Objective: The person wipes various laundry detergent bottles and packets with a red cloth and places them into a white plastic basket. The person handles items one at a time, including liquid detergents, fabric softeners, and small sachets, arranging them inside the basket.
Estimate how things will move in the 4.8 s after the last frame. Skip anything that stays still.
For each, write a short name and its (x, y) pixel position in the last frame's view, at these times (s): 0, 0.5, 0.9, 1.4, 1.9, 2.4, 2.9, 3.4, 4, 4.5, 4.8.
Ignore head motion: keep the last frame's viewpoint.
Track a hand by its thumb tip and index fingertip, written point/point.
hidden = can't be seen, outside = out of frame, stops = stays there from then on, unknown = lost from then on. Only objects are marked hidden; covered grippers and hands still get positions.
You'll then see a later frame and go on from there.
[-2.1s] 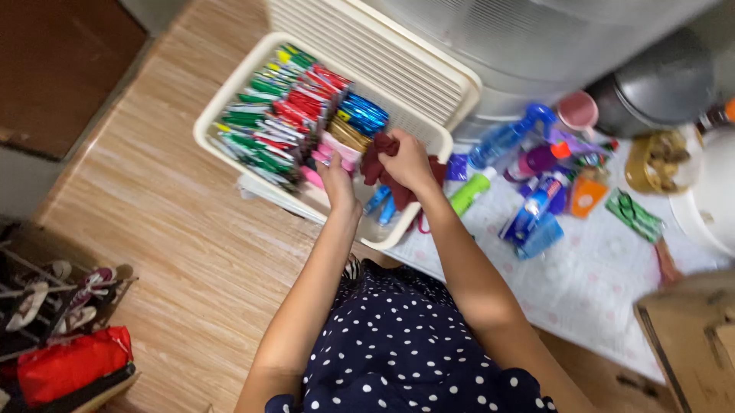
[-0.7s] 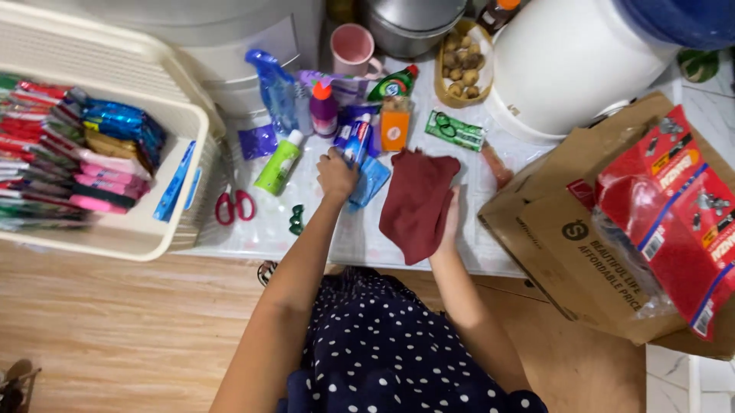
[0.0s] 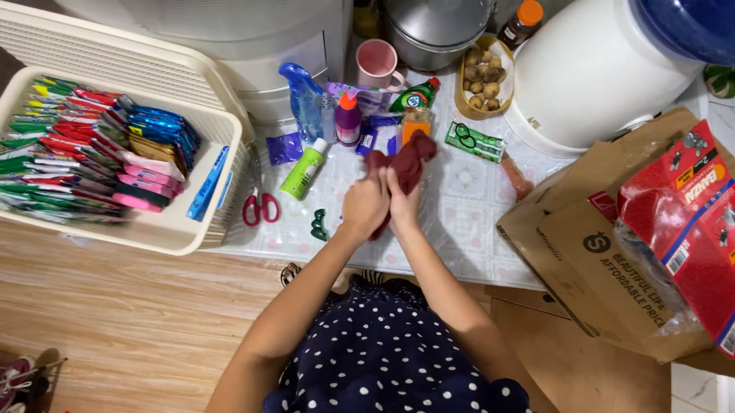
dark red cloth: (407, 164) (386, 189) (370, 168) (305, 161) (263, 230) (252, 195) (269, 187) (290, 190) (371, 202) (427, 214) (433, 205)
blue toothpaste tubes: (376, 164) (377, 181) (333, 179) (295, 195) (151, 172) (211, 161) (209, 190) (202, 178) (193, 201) stops
left hand: (385, 171)/(380, 182) (383, 197)/(363, 196) (317, 169)/(333, 178) (283, 152)/(288, 150) (89, 132)/(102, 140) (230, 152)/(195, 133) (213, 184)/(214, 165) (210, 180)/(206, 158) (354, 173)/(357, 166) (415, 136)/(408, 112) (415, 148)/(408, 109)
right hand: (393, 169)/(400, 154) (407, 144)/(408, 145) (401, 134)/(364, 127) (285, 173)/(300, 131) (226, 192)/(235, 169) (240, 157)/(246, 147) (260, 151)/(263, 142) (284, 160)/(288, 152) (375, 178)/(388, 163) (436, 192)/(441, 183) (444, 181)/(446, 174)

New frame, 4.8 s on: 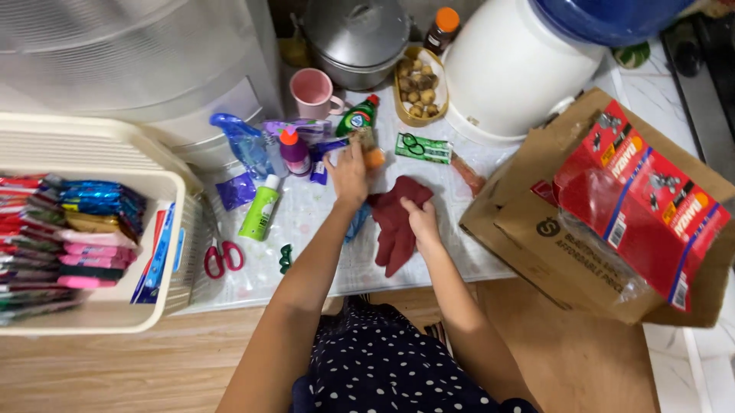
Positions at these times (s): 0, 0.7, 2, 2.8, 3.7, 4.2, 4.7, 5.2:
dark red cloth: (396, 224) (312, 215) (131, 275) (177, 252) (166, 245) (159, 237) (179, 237) (170, 243)
orange packet: (372, 156) (299, 206) (61, 254) (112, 229) (94, 222) (95, 228) (93, 232) (104, 232)
stack of pink packets: (93, 259) (93, 259) hidden (138, 247) (144, 251) (146, 259) (132, 261) (140, 258)
left hand: (368, 172)/(354, 137) (288, 195)/(298, 189) (1, 247)/(33, 235) (125, 254)/(126, 238) (126, 254)/(129, 237) (126, 257)/(131, 245) (113, 263)/(115, 229) (120, 276)/(127, 231)
right hand: (402, 199)/(403, 191) (310, 170)/(321, 187) (74, 271)/(73, 243) (127, 235)/(127, 205) (109, 228)/(114, 202) (119, 246)/(99, 215) (135, 220)/(157, 207) (128, 217)/(137, 198)

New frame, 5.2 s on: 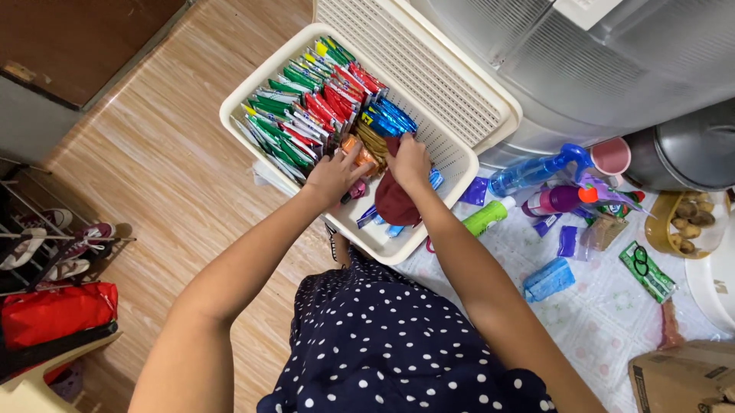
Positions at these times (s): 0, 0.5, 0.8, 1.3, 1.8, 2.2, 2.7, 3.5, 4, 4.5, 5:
dark red cloth: (395, 197) (393, 213) (390, 208) (390, 205) (389, 201) (390, 205) (383, 201) (379, 204) (382, 195) (376, 193) (383, 191)
orange packet: (357, 151) (352, 151) (352, 153) (359, 149) (359, 159) (367, 168) (352, 156) stops
stack of pink packets: (358, 188) (358, 190) (356, 190) (359, 187) (357, 188) (347, 195) (344, 175) (343, 166) (333, 187) stops
left hand: (339, 193)/(372, 162) (337, 199)/(372, 159) (342, 187)/(366, 157) (335, 202)/(377, 159) (344, 216)/(371, 158) (365, 181)/(369, 155) (327, 203)/(330, 192) (344, 183)/(343, 182) (360, 171)/(369, 136) (368, 165)/(387, 126) (367, 173)/(377, 134)
right hand: (384, 154)/(399, 143) (386, 178)/(389, 172) (381, 171)/(384, 168) (383, 161)/(386, 159) (389, 145)/(391, 146) (384, 156)/(387, 153) (373, 169)/(391, 163) (366, 165)/(383, 160) (389, 157)/(386, 151) (389, 158)/(383, 137) (397, 160)/(389, 150)

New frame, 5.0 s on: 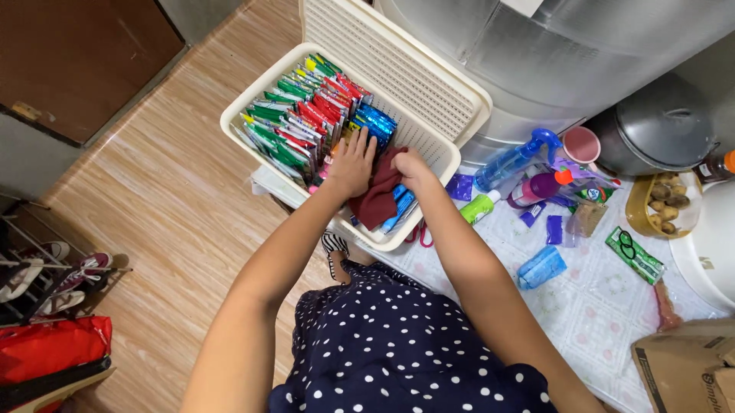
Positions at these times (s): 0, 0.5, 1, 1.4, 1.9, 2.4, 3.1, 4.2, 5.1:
dark red cloth: (380, 192) (422, 203) (510, 231) (559, 248) (648, 297) (632, 296) (602, 306) (594, 289) (428, 189)
tan packet: (587, 218) (587, 218) (587, 218) (587, 218) (587, 218) (587, 218) (581, 217) (587, 267) (357, 172)
left hand: (364, 173)/(372, 136) (374, 204)/(369, 198) (507, 244)/(508, 215) (520, 232)/(521, 223) (657, 334)/(642, 298) (666, 314)/(673, 309) (575, 212)/(589, 195) (608, 256)/(614, 249) (352, 167)/(338, 157)
right hand: (391, 162)/(384, 153) (434, 155)/(427, 153) (533, 223)/(521, 210) (597, 273)/(589, 278) (671, 294)/(647, 276) (604, 296)/(593, 281) (639, 301)/(633, 283) (602, 244)/(586, 240) (405, 175)/(406, 163)

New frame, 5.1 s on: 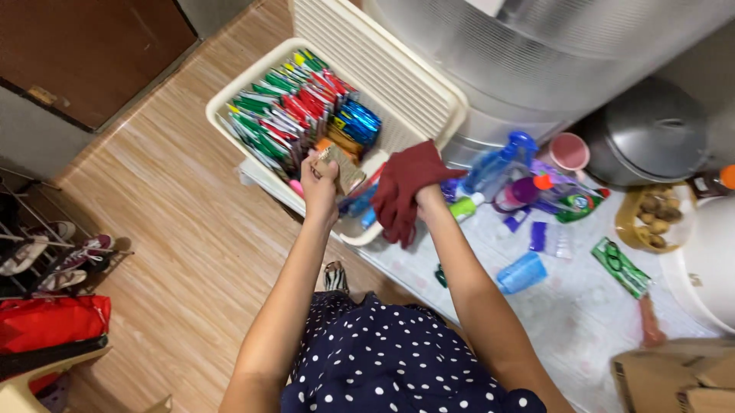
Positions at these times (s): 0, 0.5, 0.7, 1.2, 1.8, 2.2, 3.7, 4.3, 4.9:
dark red cloth: (407, 186) (368, 170) (383, 163) (364, 162) (362, 161) (359, 168) (362, 186) stops
orange packet: (331, 146) (331, 146) (329, 148) (324, 153) (340, 161) hidden hidden (344, 171) (342, 168)
tan packet: (340, 168) (356, 135) (379, 138) (347, 141) (351, 147) (347, 154) hidden hidden hidden
stack of pink packets: (299, 184) (299, 184) (321, 186) (325, 188) (331, 190) (328, 188) (320, 190) (322, 187) (318, 180)
left hand: (334, 162)/(322, 153) (327, 111)/(340, 120) (344, 151)/(344, 142) (333, 198)/(346, 161) (334, 200)/(343, 165) (332, 190)/(349, 159) (339, 202)/(349, 155) (337, 198)/(348, 154) (333, 155)/(339, 136)
right hand: (384, 172)/(387, 160) (368, 154)/(370, 140) (386, 151)/(393, 135) (359, 154)/(371, 144) (360, 159)/(368, 152) (364, 157)/(364, 156) (344, 142)/(349, 124) (360, 142)/(356, 134) (361, 138)/(368, 129)

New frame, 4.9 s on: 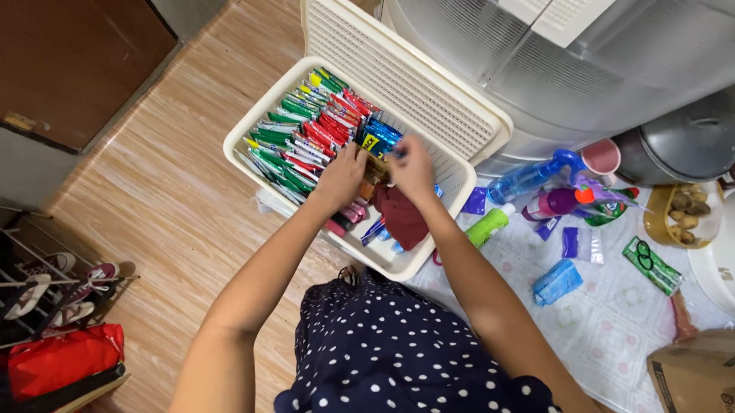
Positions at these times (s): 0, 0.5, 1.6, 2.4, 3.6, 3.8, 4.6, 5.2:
dark red cloth: (400, 216) (400, 216) (400, 216) (400, 216) (400, 216) (400, 216) (402, 218) (418, 190)
left hand: (356, 177)/(362, 156) (370, 157)/(371, 156) (372, 177)/(389, 133) (366, 167)/(372, 165) (364, 168)/(366, 169) (365, 168)/(368, 164) (374, 179)/(403, 140) (397, 204)/(408, 179)
right hand: (387, 157)/(394, 148) (389, 177)/(390, 176) (390, 171)/(391, 153) (389, 160)/(397, 132) (383, 165)/(381, 137) (384, 164)/(387, 130) (392, 231)/(395, 209) (429, 169)/(427, 168)

